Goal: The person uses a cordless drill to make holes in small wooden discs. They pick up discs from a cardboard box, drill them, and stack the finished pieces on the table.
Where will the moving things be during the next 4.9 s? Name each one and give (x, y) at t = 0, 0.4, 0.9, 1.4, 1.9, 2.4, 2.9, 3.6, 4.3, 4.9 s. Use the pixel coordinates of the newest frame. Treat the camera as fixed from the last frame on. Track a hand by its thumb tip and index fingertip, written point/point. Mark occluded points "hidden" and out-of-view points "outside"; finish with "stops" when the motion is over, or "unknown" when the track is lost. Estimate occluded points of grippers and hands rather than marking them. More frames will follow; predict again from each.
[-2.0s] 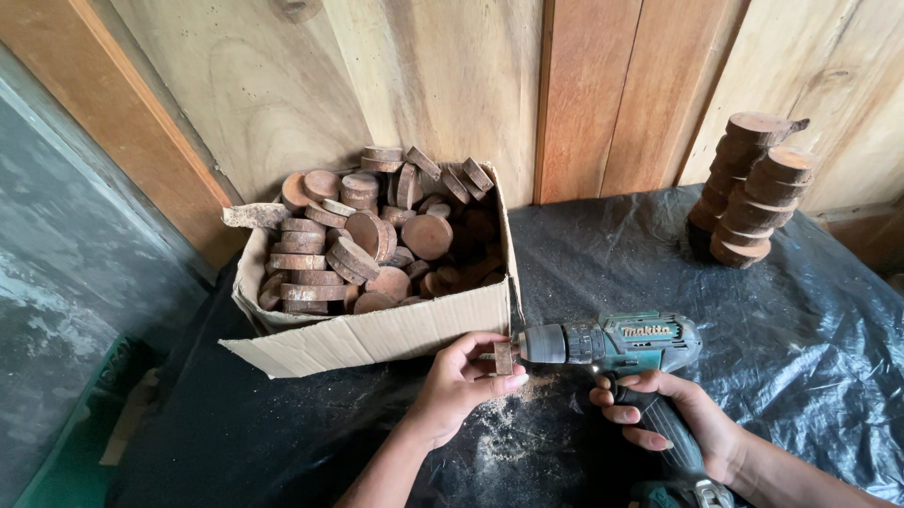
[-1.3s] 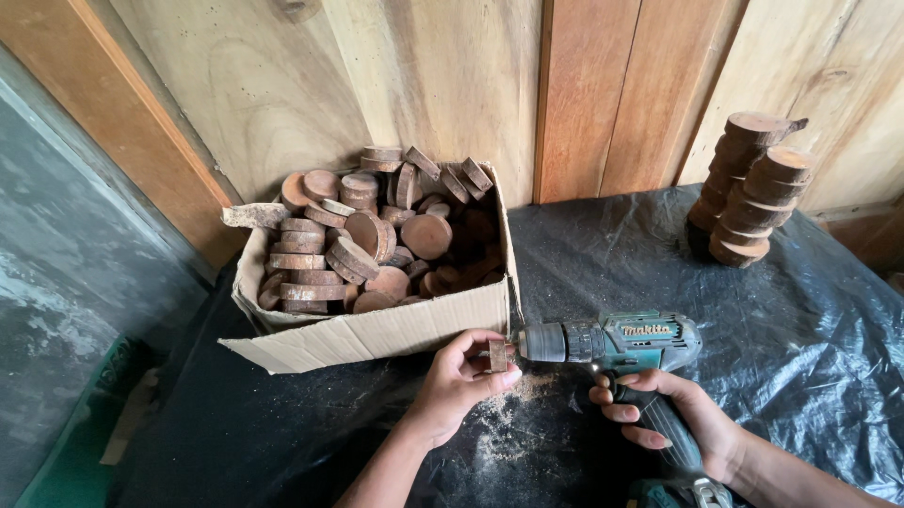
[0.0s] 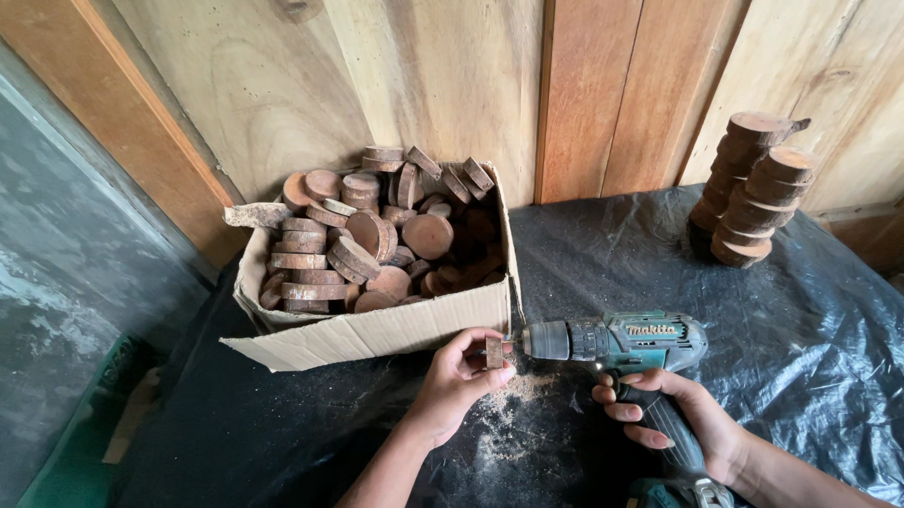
teal Makita cordless drill: (643, 357) (646, 356) (645, 356) (635, 356) (619, 357) (614, 358) (593, 369) (615, 347) stops
small wooden disc: (494, 353) (489, 349) (481, 365) (489, 363) (495, 370) (494, 369) (482, 363) (520, 375) (822, 107) (797, 145)
left hand: (511, 376)/(504, 343) (504, 367)/(505, 341) (490, 354)/(504, 353) (505, 357)/(522, 356) (522, 372)/(507, 353) (529, 390)/(503, 348) (487, 362)/(486, 354) (523, 398)/(522, 351) (507, 370)/(506, 362) (487, 361)/(496, 360)
right hand: (630, 384)/(611, 387) (635, 383)/(612, 383) (631, 381)/(605, 395) (627, 383)/(598, 388) (617, 384)/(596, 398) (609, 377)/(588, 398) (583, 368)/(592, 411) (538, 439)/(540, 348) (781, 126)/(817, 99) (773, 145)/(800, 144)

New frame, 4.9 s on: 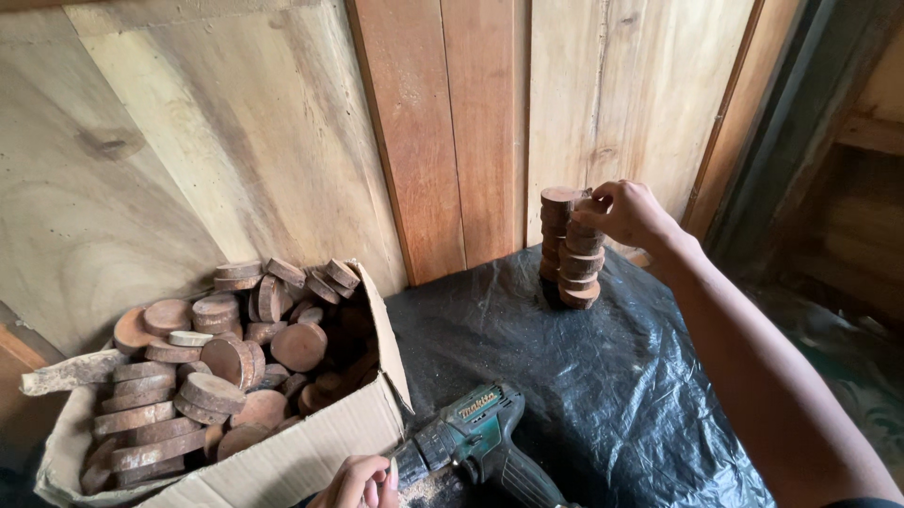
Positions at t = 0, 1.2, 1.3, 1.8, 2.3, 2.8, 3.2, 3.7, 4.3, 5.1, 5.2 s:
teal Makita cordless drill: (480, 437) (462, 465) (462, 465) (464, 459) (463, 458) (469, 468) (475, 473) (464, 468) (525, 445) (508, 437) (504, 441)
wooden disc with bark edge: (226, 363) (226, 363) (226, 363) (230, 358) (238, 352) (297, 327) (348, 465) (364, 495) (363, 492) (380, 504) (380, 503)
left hand: (381, 470)/(390, 466) (332, 457)/(312, 438) (320, 436)/(300, 419) (243, 343)/(209, 321) (246, 368)/(230, 320) (329, 363)/(296, 292) outside/(349, 422) outside/(364, 454) outside/(362, 444) (365, 491)/(379, 449) (360, 487)/(379, 449)
right hand: (575, 213)/(593, 208) (503, 454)/(562, 472) (502, 453)/(559, 472) (516, 440)/(554, 467) (515, 442)/(553, 464) (516, 443)/(552, 464) (516, 448)/(552, 466) (492, 479)/(541, 468) (560, 434)/(538, 421) (524, 398)/(497, 430) (521, 407)/(496, 441)

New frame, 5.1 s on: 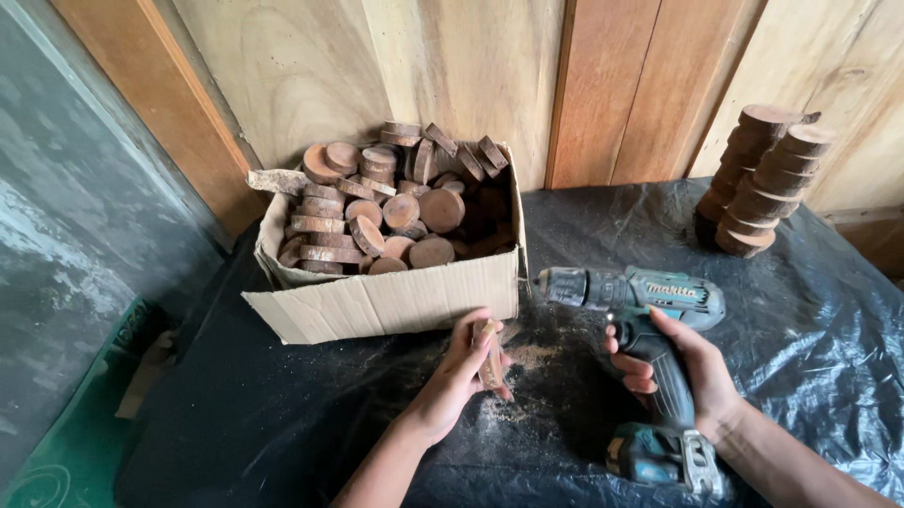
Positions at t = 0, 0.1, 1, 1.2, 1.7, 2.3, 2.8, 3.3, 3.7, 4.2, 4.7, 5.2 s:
teal Makita cordless drill: (654, 322) (649, 327) (633, 331) stops
wooden disc with bark edge: (489, 354) (488, 353) (489, 346) (489, 346) (491, 346) (491, 347) (494, 338) stops
left hand: (483, 336)/(495, 313) (480, 332)/(495, 313) (479, 329)/(497, 319) (485, 332)/(501, 320) (487, 338)/(499, 320) (487, 337)/(499, 317) (502, 344)/(503, 315) (506, 348)/(516, 324) (506, 345)/(513, 345) (508, 347)/(517, 345) (510, 345)/(518, 340) (507, 346)/(515, 321)
right hand: (652, 313)/(612, 333) (645, 321)/(607, 343) (630, 364)/(597, 360) (629, 364)/(595, 360) (631, 366)/(599, 362) (631, 367)/(600, 362) (631, 366)/(601, 362) (632, 362)/(604, 361) (626, 359)/(604, 360) stops

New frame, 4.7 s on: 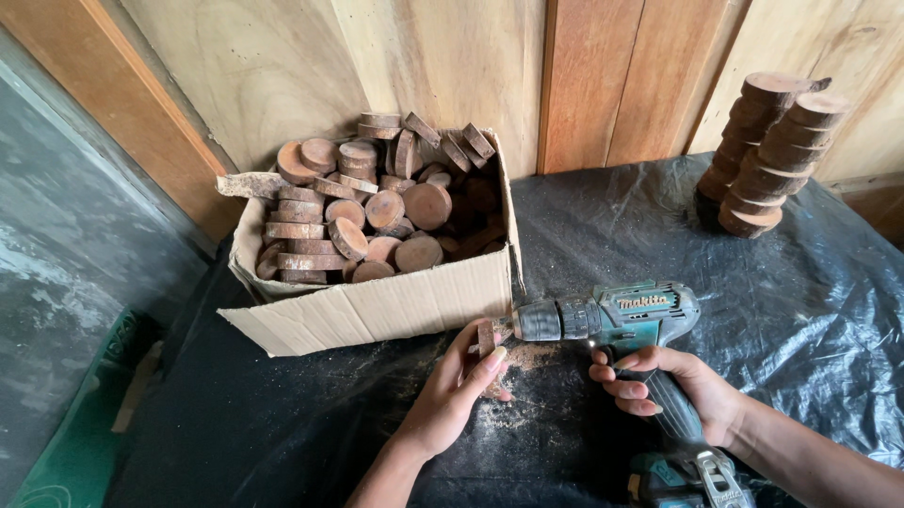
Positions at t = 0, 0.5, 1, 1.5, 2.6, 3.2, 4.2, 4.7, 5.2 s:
left hand: (503, 356)/(512, 347) (499, 356)/(509, 326) (499, 359)/(506, 325) (498, 357)/(506, 325) (499, 357)/(509, 332) (500, 358)/(511, 331) (502, 358)/(514, 335) (502, 360)/(511, 328) (505, 366)/(511, 326)

